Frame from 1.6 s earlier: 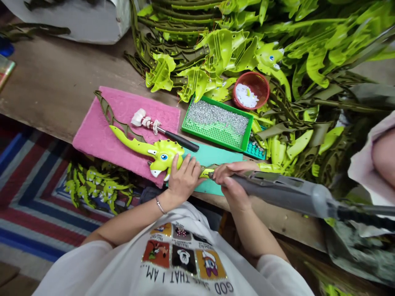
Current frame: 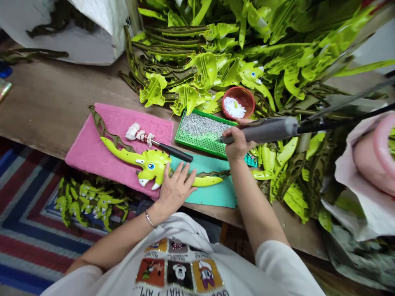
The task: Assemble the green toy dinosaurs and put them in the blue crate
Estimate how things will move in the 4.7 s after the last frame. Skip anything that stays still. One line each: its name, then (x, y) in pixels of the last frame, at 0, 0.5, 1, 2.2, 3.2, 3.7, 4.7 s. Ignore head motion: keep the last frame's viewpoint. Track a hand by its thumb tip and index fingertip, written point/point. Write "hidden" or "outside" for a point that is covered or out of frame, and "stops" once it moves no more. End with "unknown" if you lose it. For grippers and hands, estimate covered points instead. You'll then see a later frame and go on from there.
green toy dinosaur: (152, 167) (153, 167) (153, 165) (153, 167) (119, 198) stops
gray electric screwdriver: (267, 131) (256, 127) (291, 202) (253, 132) (189, 107) stops
cloth-wrapped hammer with black handle: (157, 144) (157, 144) (157, 144) (157, 144) (158, 152) (127, 161) (144, 177)
left hand: (194, 184)/(195, 171) (195, 183)/(199, 172) (198, 183)/(206, 178) (129, 163)/(144, 150) (114, 212)/(97, 193) (114, 213)/(103, 193) (107, 219)/(103, 193)
right hand: (235, 125)/(234, 130) (229, 123)/(231, 124) (240, 185)/(243, 181) (214, 144)/(219, 142) (164, 155)/(160, 145) (142, 165)/(131, 147) (164, 174)/(154, 157)

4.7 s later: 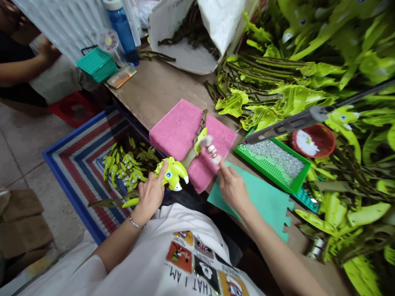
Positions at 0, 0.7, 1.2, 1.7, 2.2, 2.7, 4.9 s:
green toy dinosaur: (173, 173) (166, 170) (171, 152) (194, 139) (218, 142) (232, 156) hidden
cloth-wrapped hammer with black handle: (220, 164) (238, 162) (240, 188) (232, 156) stops
left hand: (160, 185)/(164, 164) (166, 183)/(162, 160) (179, 172)/(174, 164) (204, 159)/(197, 154) (229, 159)/(222, 161) (244, 171)/(236, 172) unknown
right hand: (227, 170)/(223, 153) (236, 168)/(236, 156) (239, 191)/(236, 184) (234, 157)/(234, 152) (309, 145)/(299, 140) unknown

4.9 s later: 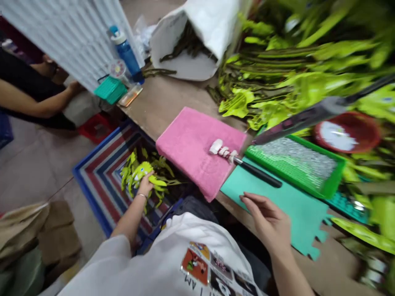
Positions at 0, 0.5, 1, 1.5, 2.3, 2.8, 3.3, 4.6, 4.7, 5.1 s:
green dinosaur half shell with olive limb: hidden hidden (239, 98) (244, 95) (269, 195) (266, 197) (263, 194) (275, 198) (273, 197) (270, 197)
small button battery: hidden hidden hidden hidden (366, 219) (284, 217) hidden hidden hidden hidden
right hand: (245, 199)/(244, 196) (269, 201)/(263, 199) (314, 219)/(305, 215) (364, 200)/(355, 193) (367, 222)/(385, 226) (288, 219)/(293, 218) (274, 215)/(272, 210) (307, 220)/(321, 215) (301, 220)/(314, 214) (294, 222)/(302, 213)

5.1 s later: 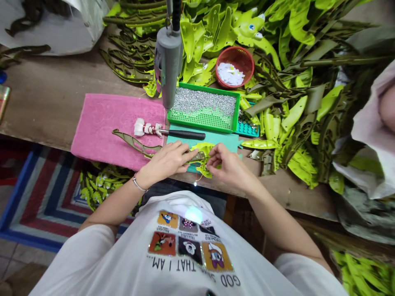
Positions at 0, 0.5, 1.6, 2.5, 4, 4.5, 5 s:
small wired LED light: (195, 183) (195, 183) (216, 173) (207, 171) (214, 180) (214, 179) (207, 174)
left hand: (188, 163)/(196, 152) (190, 164)/(193, 162) (198, 164)/(193, 170) (194, 166)/(200, 158) (191, 177)/(202, 175) (191, 178)/(202, 177) (191, 179)/(201, 178)
right hand: (210, 166)/(212, 157) (205, 165)/(210, 161) (202, 169)/(204, 160) (204, 168)/(203, 161) (208, 179)/(210, 176) (212, 180)/(211, 177) (210, 175)/(214, 168)

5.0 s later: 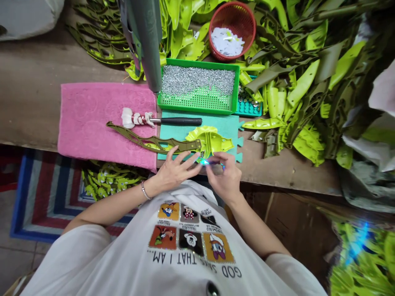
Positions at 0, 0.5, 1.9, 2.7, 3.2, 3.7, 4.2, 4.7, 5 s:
green dinosaur half shell with olive limb: (196, 144) (196, 144) (197, 144) (194, 144) (195, 143) (197, 143) (190, 150) (195, 152) (197, 153)
green dinosaur half shell with blue eye: hidden hidden hidden hidden outside (261, 53) (211, 143) stops
left hand: (190, 169)/(200, 167) (190, 168)/(201, 166) (196, 165)/(202, 161) (204, 167)/(204, 160) (202, 169)/(205, 161) (198, 171)/(205, 162) (197, 171)/(204, 163) (198, 172)/(204, 163) (202, 168)/(196, 160)
right hand: (209, 163)/(213, 155) (209, 162)/(216, 151) (209, 161)/(221, 161) outside outside unknown

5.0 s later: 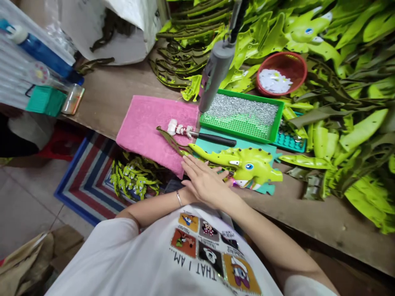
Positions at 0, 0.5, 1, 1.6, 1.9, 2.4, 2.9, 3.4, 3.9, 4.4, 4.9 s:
green dinosaur half shell with olive limb: (225, 171) (228, 170) (232, 170) (225, 168) (225, 169) (226, 164) (221, 166) (221, 166) (222, 166) (228, 157) (214, 144)
green dinosaur half shell with blue eye: (247, 164) (247, 164) (247, 164) (247, 164) (246, 163) (247, 157) (233, 161) (234, 161) (234, 163) (240, 151) (226, 140)
left hand: (227, 187)/(222, 177) (222, 187)/(230, 185) (222, 189)/(228, 183) (223, 188)/(232, 182) (224, 187)/(233, 180) (223, 187)/(233, 181) (217, 165)/(219, 153) (216, 166)/(218, 155) (217, 165)/(218, 157) (214, 158)/(221, 145) (200, 146)/(203, 130)
right hand: (182, 181)/(174, 164) (185, 169)/(183, 152) (188, 155)/(178, 148) (229, 139)/(221, 135) (279, 181)/(272, 167) (280, 171)/(277, 162) (267, 170)/(262, 161) (268, 170)/(261, 163) (260, 162)/(258, 162) (252, 166)/(257, 153) (237, 150)/(236, 144)

